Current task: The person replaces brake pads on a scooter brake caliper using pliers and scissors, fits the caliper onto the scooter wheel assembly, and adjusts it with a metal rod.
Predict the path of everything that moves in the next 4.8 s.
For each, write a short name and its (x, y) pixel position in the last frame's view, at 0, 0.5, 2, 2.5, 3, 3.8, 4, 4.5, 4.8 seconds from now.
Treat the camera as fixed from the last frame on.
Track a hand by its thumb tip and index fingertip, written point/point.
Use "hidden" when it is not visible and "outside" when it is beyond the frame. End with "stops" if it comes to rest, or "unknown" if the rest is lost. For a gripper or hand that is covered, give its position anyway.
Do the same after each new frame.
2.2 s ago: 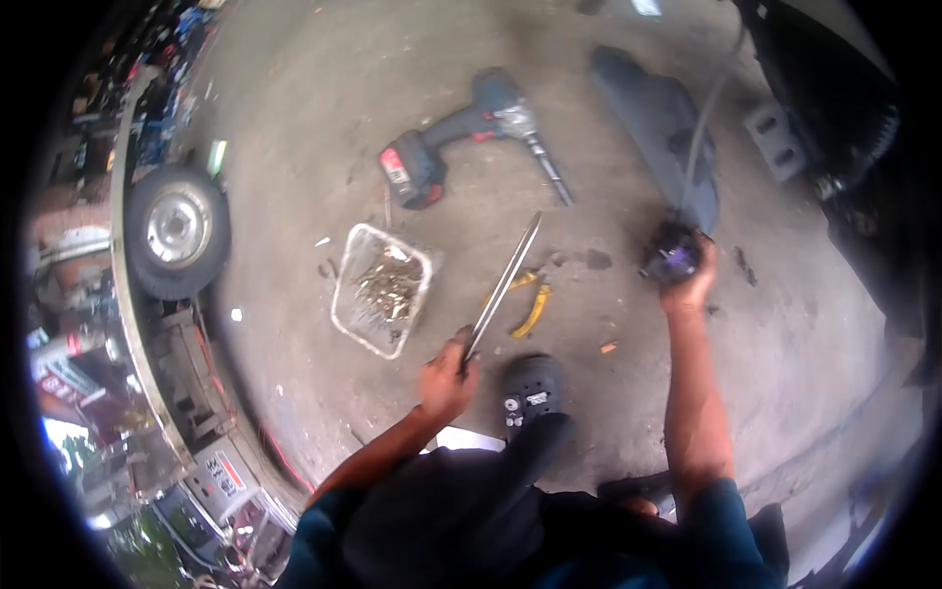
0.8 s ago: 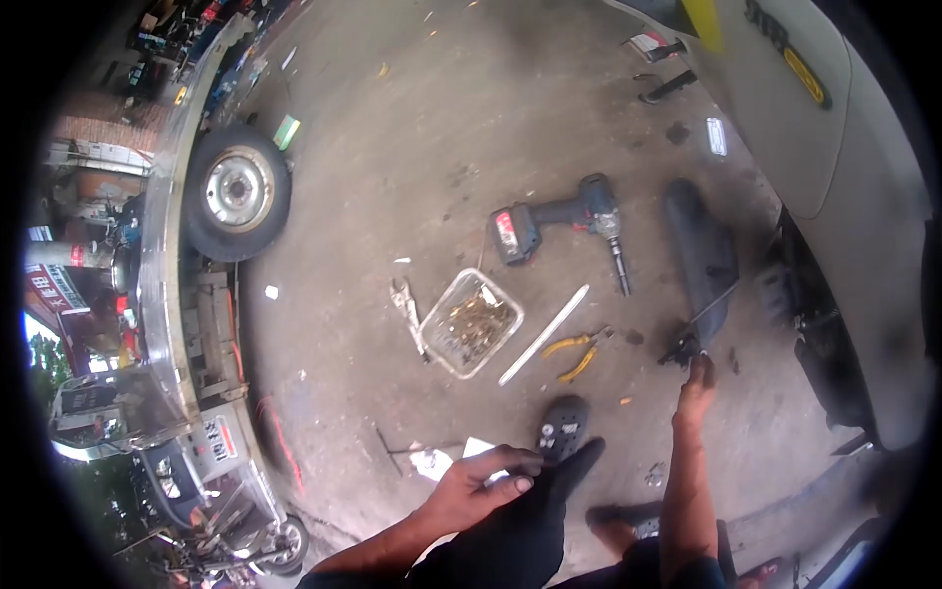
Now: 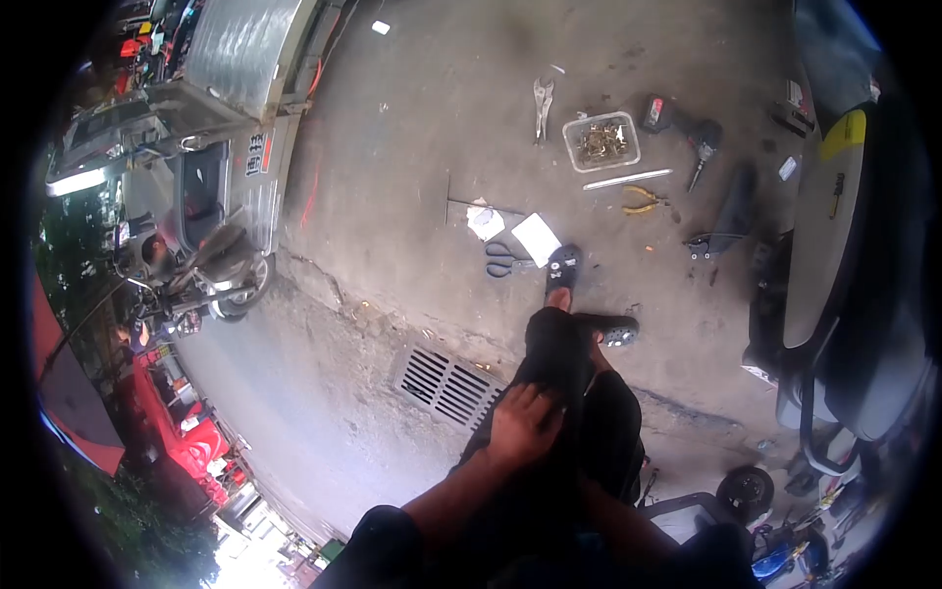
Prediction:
blue-handled scissors: (509, 261) (509, 261) (700, 240) (711, 238) (699, 233) (668, 252) stops
left hand: (556, 406)/(557, 394) (494, 282)/(496, 266) (697, 242)/(700, 227) (703, 245)/(705, 231) (694, 246)/(694, 233) (648, 255)/(666, 238) (651, 259)/(665, 245) (661, 263)/(662, 252) (662, 263)/(663, 251)
right hand: (538, 459)/(539, 454) (649, 274)/(647, 275) (706, 238)/(706, 240) (719, 245)/(716, 246) (717, 238)/(711, 233) stops

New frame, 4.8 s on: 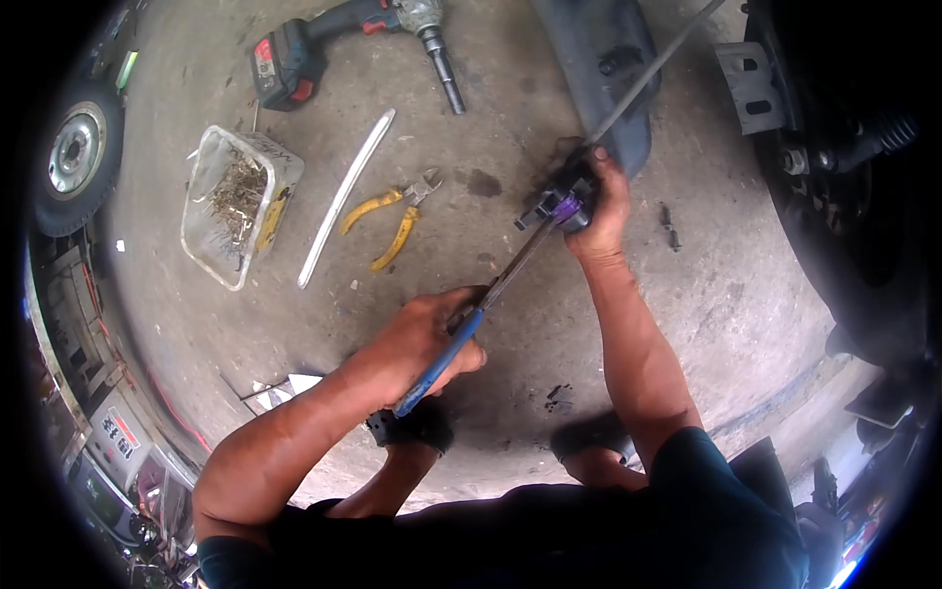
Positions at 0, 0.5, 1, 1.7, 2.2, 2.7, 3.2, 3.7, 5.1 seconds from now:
blue-handled scissors: (480, 309) (472, 303) (489, 321) (482, 306) (484, 304) (486, 306) (486, 305) (495, 307) (483, 287)
left hand: (479, 355)/(482, 302) (486, 348)/(477, 322) (506, 360)/(493, 337) (477, 339)/(480, 343) (493, 345)/(487, 340) (478, 339)/(484, 341) (494, 351)/(489, 337) (493, 333)/(491, 323) (488, 326)/(487, 323)
right hand: (602, 150)/(565, 143) (586, 161)/(567, 152) (574, 172)/(561, 155) (579, 172)/(562, 154) (578, 177)/(561, 158) (576, 175)/(563, 154) (577, 171)/(560, 151) (578, 170)/(562, 152) (580, 162)/(555, 153)

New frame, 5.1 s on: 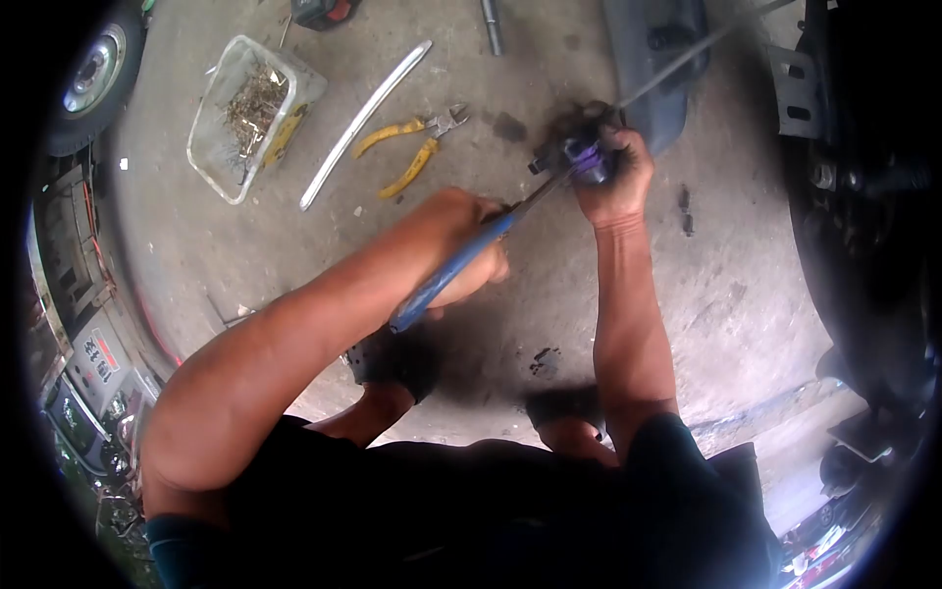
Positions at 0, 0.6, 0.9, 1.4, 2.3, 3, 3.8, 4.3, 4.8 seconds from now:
black and purple brake caliper: (583, 153) (588, 157) (586, 159) (589, 156) (602, 175) (690, 272) (758, 275) (769, 258) (771, 267)
blue-handled scissors: (497, 225) (510, 246) (513, 253) (519, 250) (372, 221) (377, 238) (383, 256) stops
left hand: (499, 263)/(497, 262) (499, 260)/(508, 247) (504, 272)/(509, 250) (514, 276)/(519, 250) (346, 271)/(355, 210) (720, 303)/(716, 253) (764, 296)/(770, 243) (764, 250)/(766, 221) (766, 211)/(761, 213)
right hand: (615, 123)/(591, 109) (628, 129)/(601, 109) (629, 134)/(600, 111) (633, 134)/(605, 112) (641, 144)/(609, 128) (744, 259)/(691, 233) (818, 321)/(820, 308) (787, 280)/(776, 259) (774, 280)/(784, 279)

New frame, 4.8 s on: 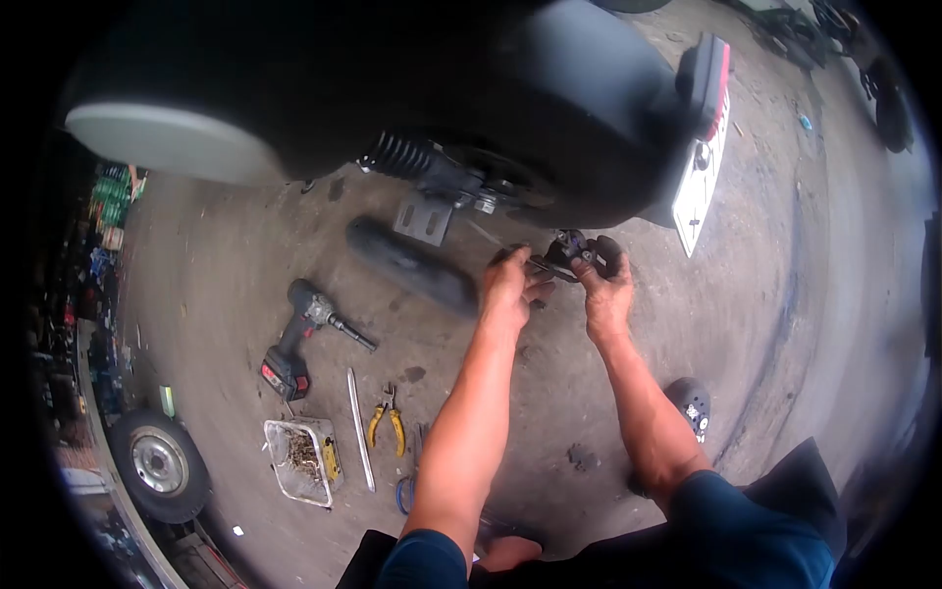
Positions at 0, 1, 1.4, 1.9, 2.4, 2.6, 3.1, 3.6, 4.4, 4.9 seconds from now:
left hand: (523, 249)/(532, 248) (547, 225)/(555, 214) (530, 232)/(528, 234) (513, 210)/(521, 215) (509, 222)/(513, 230) (512, 220)/(516, 226) (510, 219)/(525, 220) (516, 219)/(529, 217) (512, 216)/(529, 213) (508, 218)/(526, 217)
right hand: (575, 261)/(597, 239) (601, 244)/(575, 223) (622, 238)/(586, 220) (595, 216)/(570, 208) (591, 214)/(568, 204) (593, 213)/(570, 205) (577, 199)/(556, 201) (595, 188)/(575, 180) (595, 189)/(572, 185) (585, 185)/(554, 179)

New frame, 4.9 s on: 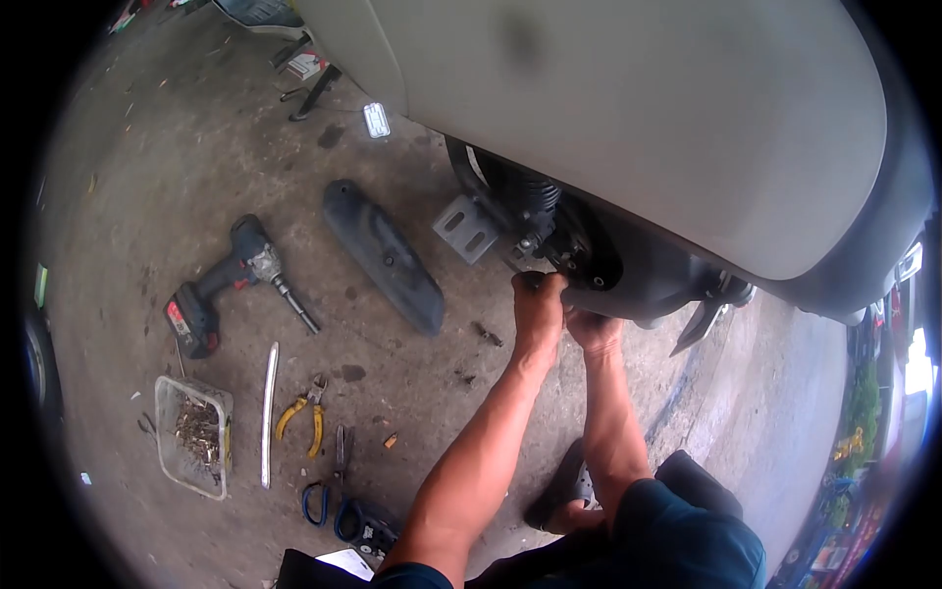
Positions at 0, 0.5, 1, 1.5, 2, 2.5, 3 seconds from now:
black and purple brake caliper: hidden hidden hidden (472, 357) (392, 370) (395, 371) (383, 352)
left hand: (556, 274)/(568, 278) (556, 273)/(567, 276) (556, 272)/(569, 274) (450, 317)/(441, 316) (363, 336)/(380, 346) (356, 349)/(360, 354) (276, 469)/(259, 457)
right hand: (617, 274)/(590, 255) (614, 268)/(587, 252) (610, 267)/(581, 262) (480, 367)/(479, 331) (399, 384)/(399, 339) (385, 332)/(369, 335) (385, 313)/(371, 318)

